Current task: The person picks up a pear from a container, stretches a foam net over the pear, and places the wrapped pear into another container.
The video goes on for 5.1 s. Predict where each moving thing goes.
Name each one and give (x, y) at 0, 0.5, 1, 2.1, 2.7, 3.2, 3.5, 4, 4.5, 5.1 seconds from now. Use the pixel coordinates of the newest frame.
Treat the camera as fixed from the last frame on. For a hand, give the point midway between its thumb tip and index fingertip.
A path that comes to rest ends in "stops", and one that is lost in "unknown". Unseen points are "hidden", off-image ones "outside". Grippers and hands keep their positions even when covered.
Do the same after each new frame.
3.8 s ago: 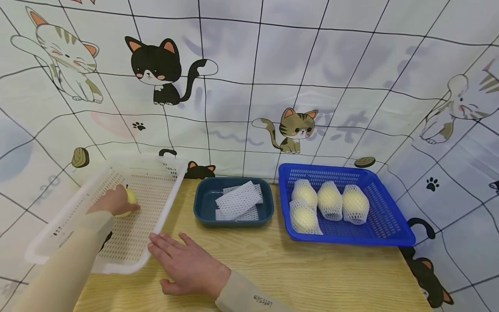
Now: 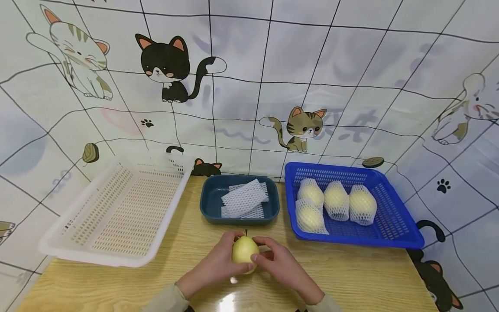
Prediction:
white foam net sleeve: (244, 198) (244, 198) (244, 198) (244, 198) (244, 198) (243, 200) (243, 200) (246, 203) (244, 234) (254, 246)
left hand: (250, 250) (247, 256) (246, 250) (226, 227) stops
right hand: (255, 247) (253, 254) (257, 248) (258, 202) (253, 188) (258, 187) (259, 190) (269, 199) (269, 219) (257, 224)

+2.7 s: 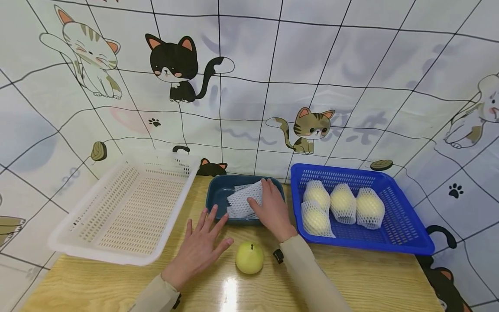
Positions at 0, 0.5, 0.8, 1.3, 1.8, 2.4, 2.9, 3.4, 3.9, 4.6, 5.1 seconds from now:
white foam net sleeve: (249, 199) (248, 200) (249, 200) (252, 204) (250, 234) (259, 247) (260, 246) (256, 242) (253, 235) (251, 246) (251, 252)
right hand: (259, 189) (264, 188) (265, 191) (276, 200) (275, 220) (263, 225) (269, 226) (278, 223) (272, 221) (267, 231) (266, 238)

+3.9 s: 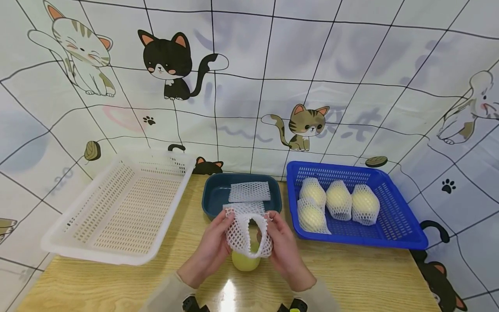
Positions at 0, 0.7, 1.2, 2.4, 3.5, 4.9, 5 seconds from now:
white foam net sleeve: (249, 233) (248, 244) (247, 250) (247, 254) stops
left hand: (240, 210) (238, 227) (237, 234) (236, 240) (230, 247) stops
right hand: (268, 218) (263, 229) (262, 236) (263, 241) (264, 246) (267, 249) (268, 248)

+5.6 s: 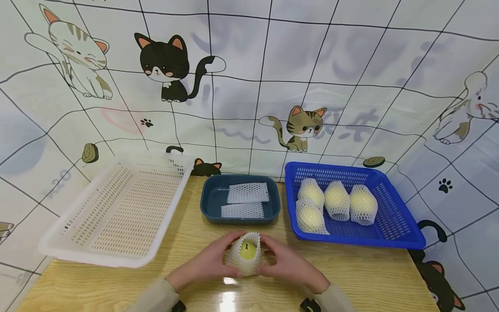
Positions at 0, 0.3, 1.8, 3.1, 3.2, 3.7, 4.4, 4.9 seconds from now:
yellow pear: (246, 257) (246, 256) (238, 233) (261, 234) (263, 234) (280, 229) (337, 204) (342, 208)
white foam net sleeve: (246, 255) (246, 254) (238, 233) (261, 235) (263, 235) (279, 230) (337, 205) (342, 209)
left hand: (247, 252) (249, 257) (238, 225) (244, 222) (245, 223) (252, 225) (296, 253) (299, 256)
right hand: (257, 251) (250, 259) (259, 247) (266, 225) (266, 226) (283, 220) (340, 196) (347, 203)

